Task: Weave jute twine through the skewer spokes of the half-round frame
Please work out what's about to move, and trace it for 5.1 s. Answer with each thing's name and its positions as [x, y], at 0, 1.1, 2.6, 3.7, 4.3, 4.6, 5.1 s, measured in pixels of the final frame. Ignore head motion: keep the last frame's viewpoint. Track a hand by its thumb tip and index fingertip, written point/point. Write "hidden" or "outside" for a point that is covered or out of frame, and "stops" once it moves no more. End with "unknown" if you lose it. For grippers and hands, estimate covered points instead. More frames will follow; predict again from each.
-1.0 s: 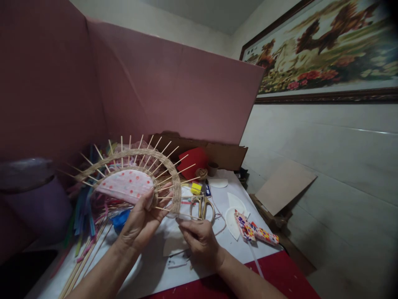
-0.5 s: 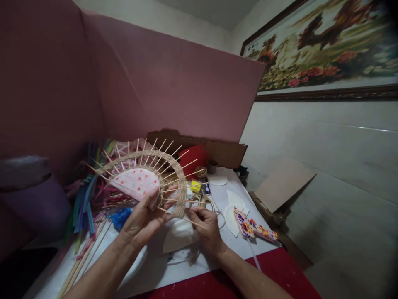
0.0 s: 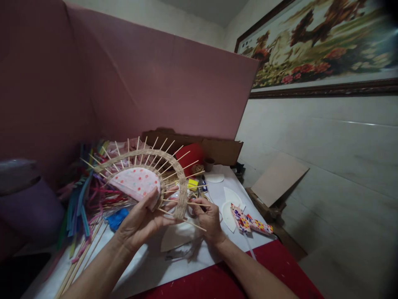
half-round skewer frame with pink dotted center: [141, 172] [150, 173] [145, 168] [140, 169] [134, 169] [144, 170] [151, 172]
left hand: [161, 190]/[173, 185] [167, 211]/[177, 196] [160, 210]/[173, 204] [154, 205]/[171, 197] [152, 206]/[166, 194] [155, 210]/[172, 203] [160, 212]/[174, 204]
right hand: [190, 203]/[189, 206] [190, 205]/[189, 210] [196, 209]/[192, 205] [198, 212]/[195, 211] [201, 208]/[199, 208] [200, 204]/[197, 203] [191, 207]/[190, 214]

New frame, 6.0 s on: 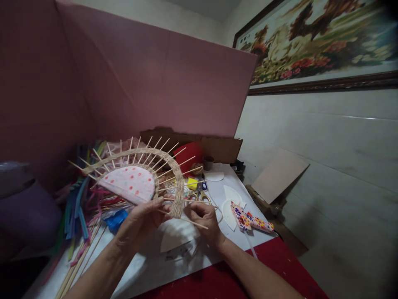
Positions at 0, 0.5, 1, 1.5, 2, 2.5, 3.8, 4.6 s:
half-round skewer frame with pink dotted center: [135, 170] [143, 170] [148, 172] [146, 166] [154, 170] [158, 176] [157, 178] [160, 183]
jute twine strand: [188, 206] [192, 205] [192, 200] [195, 195] [196, 195] [195, 197] [201, 191] [201, 192]
left hand: [165, 201]/[170, 196] [164, 214]/[174, 187] [165, 215]/[175, 194] [158, 218]/[168, 195] [152, 223]/[168, 202] [149, 226]/[169, 207] [144, 224]/[164, 209] [141, 225]/[162, 215]
right hand: [187, 209]/[187, 218] [186, 210]/[188, 217] [191, 201]/[189, 202] [199, 198]/[197, 198] [198, 196]/[196, 198] [196, 197]/[193, 199] [204, 194]/[199, 193] [204, 191]/[202, 193]

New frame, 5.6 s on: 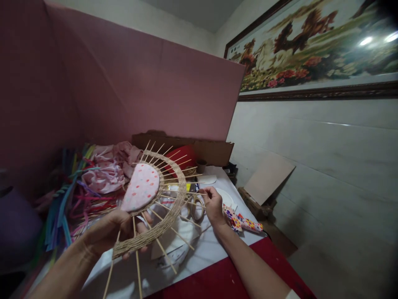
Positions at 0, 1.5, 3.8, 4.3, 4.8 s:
half-round skewer frame with pink dotted center: [153, 189] [170, 203] [131, 153] [215, 185] [195, 207]
jute twine strand: [202, 192] [206, 195] [191, 199] [185, 208] [168, 196]
left hand: [128, 233]/[152, 224] [142, 250]/[169, 239] [168, 181]/[172, 172] [189, 184]/[192, 175] [177, 196]/[183, 192]
right hand: [201, 190]/[202, 194] [200, 191]/[198, 193] [200, 191]/[193, 201] [201, 196]/[184, 203] [204, 185]/[193, 191]

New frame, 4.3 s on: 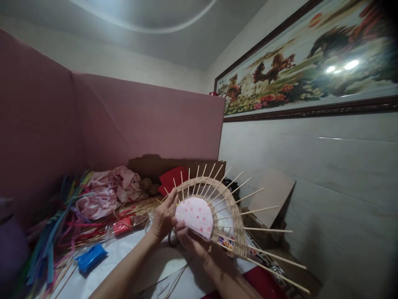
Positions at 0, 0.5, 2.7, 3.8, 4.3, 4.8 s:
half-round skewer frame with pink dotted center: [201, 206] [182, 231] [169, 250] [177, 241] stops
jute twine strand: [173, 233] [155, 219] [131, 227] [137, 227] stops
left hand: [178, 206]/[180, 196] [164, 218]/[170, 214] [145, 234]/[145, 230] [140, 228]/[139, 235] stops
right hand: [185, 218]/[170, 226] [191, 206]/[181, 213] [179, 220]/[168, 230] [187, 213]/[177, 219] stops

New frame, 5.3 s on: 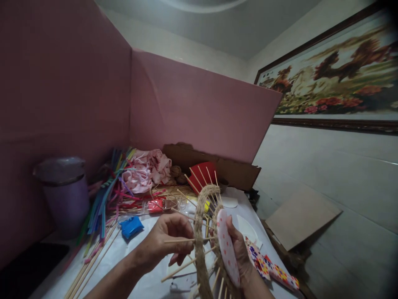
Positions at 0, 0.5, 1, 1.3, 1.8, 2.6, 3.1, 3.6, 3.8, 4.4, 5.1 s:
half-round skewer frame with pink dotted center: [218, 245] [217, 242] [217, 236] [218, 232] [217, 232] [216, 229] [220, 229] [220, 227] [221, 226] [221, 224] [219, 223]
jute twine strand: [192, 240] [189, 224] [191, 220] [192, 219] [182, 214] [187, 217] [189, 233] [188, 235] [186, 232] [184, 215] [187, 221]
left hand: [194, 244]/[191, 239] [192, 228]/[193, 232] [191, 226]/[191, 222] [190, 228]/[192, 222] [176, 212]/[182, 215] [183, 223]/[187, 221] [182, 218]/[196, 221] [181, 210]/[196, 223] [181, 208]/[192, 221] [184, 222]/[181, 216] [187, 232]/[187, 234]

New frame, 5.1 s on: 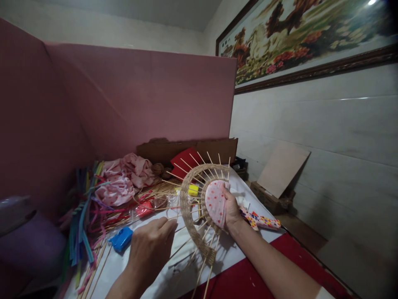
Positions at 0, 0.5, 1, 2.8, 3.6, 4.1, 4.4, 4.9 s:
half-round skewer frame with pink dotted center: [206, 204] [210, 203] [210, 205] hidden [208, 201] [210, 200] [211, 200] [215, 199]
jute twine strand: [172, 216] [169, 210] [175, 225] [171, 211] [167, 222] stops
left hand: [173, 226]/[175, 227] [176, 227]/[177, 215] [167, 226]/[187, 220] [178, 224]/[175, 218] [183, 231]/[188, 231] [181, 235]/[189, 229] [189, 234]/[190, 227] [180, 238]/[195, 229]

